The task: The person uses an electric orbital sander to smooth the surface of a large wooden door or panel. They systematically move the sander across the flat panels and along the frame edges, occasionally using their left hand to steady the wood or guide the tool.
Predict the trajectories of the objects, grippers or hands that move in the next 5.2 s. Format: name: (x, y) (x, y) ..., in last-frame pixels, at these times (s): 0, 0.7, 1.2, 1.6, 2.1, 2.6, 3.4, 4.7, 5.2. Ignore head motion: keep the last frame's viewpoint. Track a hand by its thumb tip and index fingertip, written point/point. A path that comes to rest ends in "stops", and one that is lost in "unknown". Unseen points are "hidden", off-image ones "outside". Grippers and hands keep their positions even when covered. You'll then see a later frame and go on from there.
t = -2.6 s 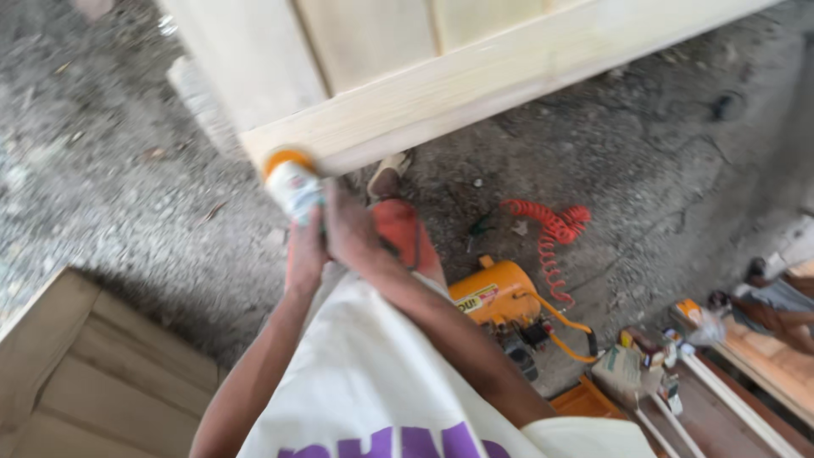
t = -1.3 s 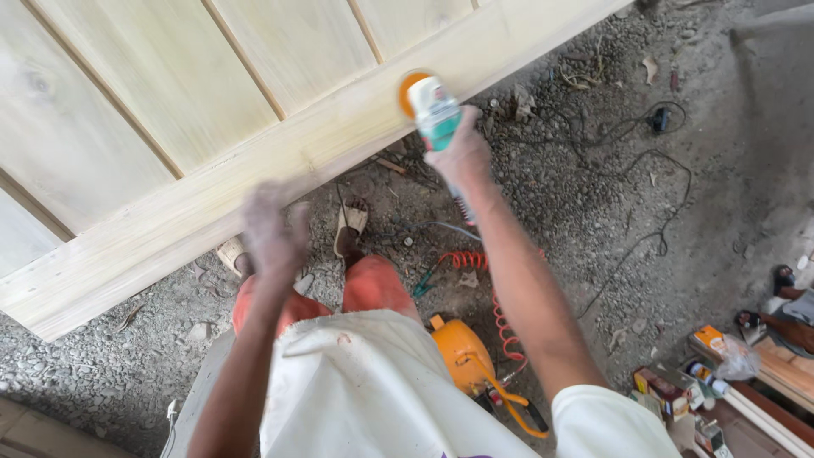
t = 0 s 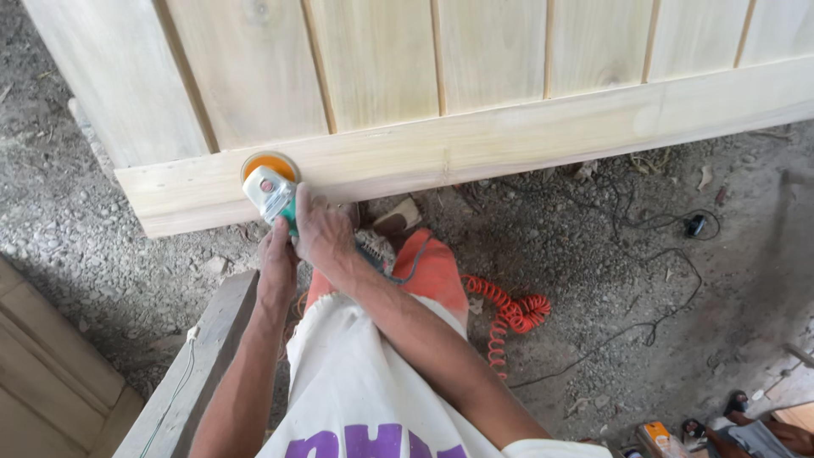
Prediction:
teal and white electric sander with orange disc: (279, 201) (531, 155) (688, 141) (699, 136) (463, 161) (419, 171) (689, 143) (733, 156) (443, 199)
left hand: (284, 217)/(307, 219) (389, 171)/(361, 132) (520, 147)/(501, 109) (466, 134)/(460, 114) (413, 182)/(404, 172) (431, 188)/(428, 191) (698, 166)/(666, 171) (733, 194)/(704, 188) (458, 219)/(459, 204)
right hand: (296, 228)/(309, 184) (513, 181)/(556, 144) (661, 163)/(709, 139) (667, 154)/(720, 141) (452, 194)/(489, 152) (426, 198)/(447, 158) (672, 165)/(719, 141) (710, 183)/(758, 160) (455, 229)/(469, 184)

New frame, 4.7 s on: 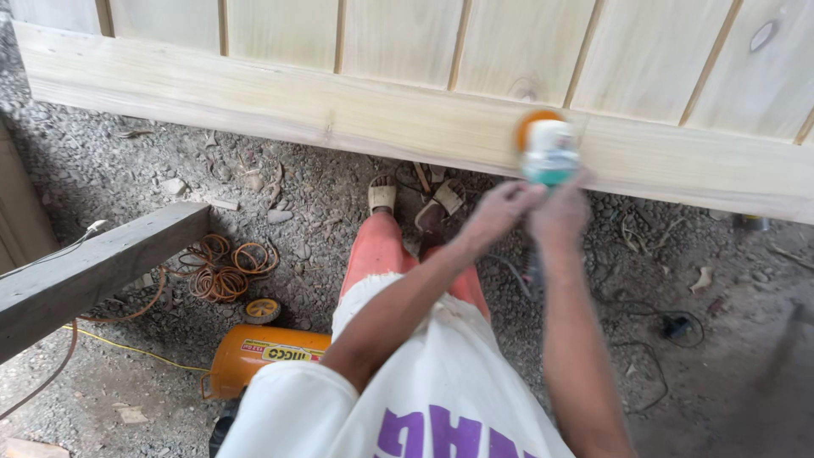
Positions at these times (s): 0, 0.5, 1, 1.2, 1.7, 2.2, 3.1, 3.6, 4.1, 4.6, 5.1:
teal and white electric sander with orange disc: (549, 163) (287, 153) (419, 201) (502, 203) (745, 174) outside (750, 145) outside outside outside outside
left hand: (536, 194)/(533, 192) (292, 172)/(313, 165) (434, 217)/(440, 208) (512, 221)/(509, 214) (759, 196)/(724, 198) (612, 120)/(594, 67) (578, 114)/(507, 80) (532, 134)/(491, 159) (715, 196)/(661, 143) outside outside
right hand: (533, 186)/(572, 172) (299, 185)/(313, 144) (431, 219)/(449, 198) (506, 222)/(535, 197) (744, 191)/(779, 181) outside (719, 183)/(785, 145) outside outside outside outside

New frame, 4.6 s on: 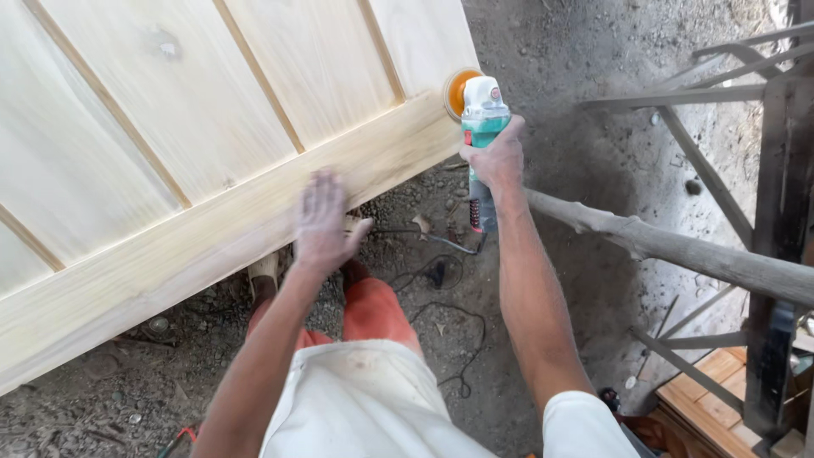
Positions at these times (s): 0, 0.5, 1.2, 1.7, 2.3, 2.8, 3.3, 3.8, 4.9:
teal and white electric sander with orange disc: (486, 121) (384, 189) (414, 187) (413, 170) (508, 146) (444, 185) (343, 215) (168, 290) (491, 167)
left hand: (368, 218)/(334, 174) (396, 209)/(398, 205) (419, 196)/(426, 200) (416, 183)/(425, 183) (513, 157)/(499, 169) (449, 194)/(446, 198) (344, 226)/(359, 219) (167, 309)/(193, 274) (503, 179)/(486, 187)
right hand: (463, 148)/(503, 122) (394, 208)/(413, 180) (418, 207)/(445, 184) (414, 194)/(439, 174) (494, 161)/(525, 151) (431, 204)/(464, 174) (347, 242)/(364, 200) (205, 317)/(196, 270) (486, 183)/(511, 161)

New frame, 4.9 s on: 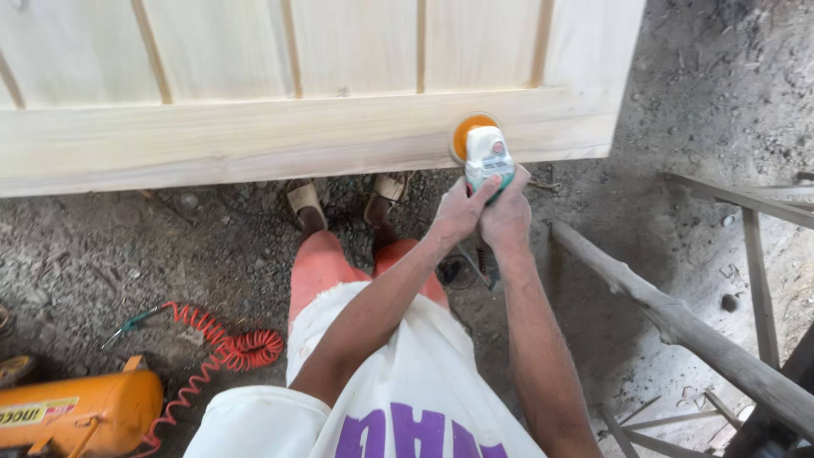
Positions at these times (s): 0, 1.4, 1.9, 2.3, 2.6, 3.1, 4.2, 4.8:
teal and white electric sander with orange disc: (488, 167) (418, 192) (279, 218) (96, 253) outside outside outside outside
left hand: (496, 181)/(479, 187) (240, 147)/(175, 141) (174, 301)/(157, 299) (72, 413)/(77, 413) (4, 430)/(11, 426) outside outside outside
right hand: (478, 181)/(511, 166) (400, 226)/(434, 201) unknown

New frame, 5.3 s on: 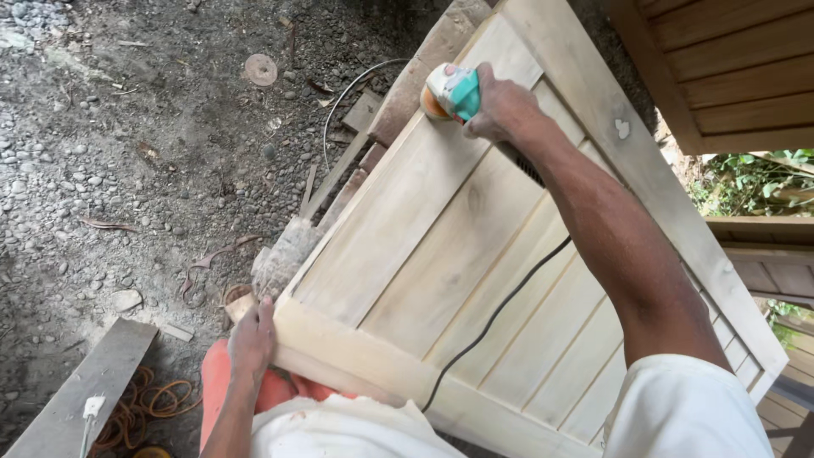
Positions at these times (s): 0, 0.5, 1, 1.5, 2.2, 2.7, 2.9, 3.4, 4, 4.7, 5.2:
teal and white electric sander with orange disc: (463, 93) outside (619, 93) outside outside outside outside outside outside (431, 447) (459, 421)
left hand: (265, 301)/(268, 313) (253, 308)/(256, 324) (262, 324)/(256, 326) (262, 341)/(253, 331) outside outside outside outside outside/(334, 456) outside/(431, 440) (462, 437)/(453, 415)
right hand: (471, 135)/(485, 78) (545, 18)/outside (593, 97)/(617, 90) outside outside outside outside outside outside (431, 452)/(439, 442) (455, 430)/(455, 419)

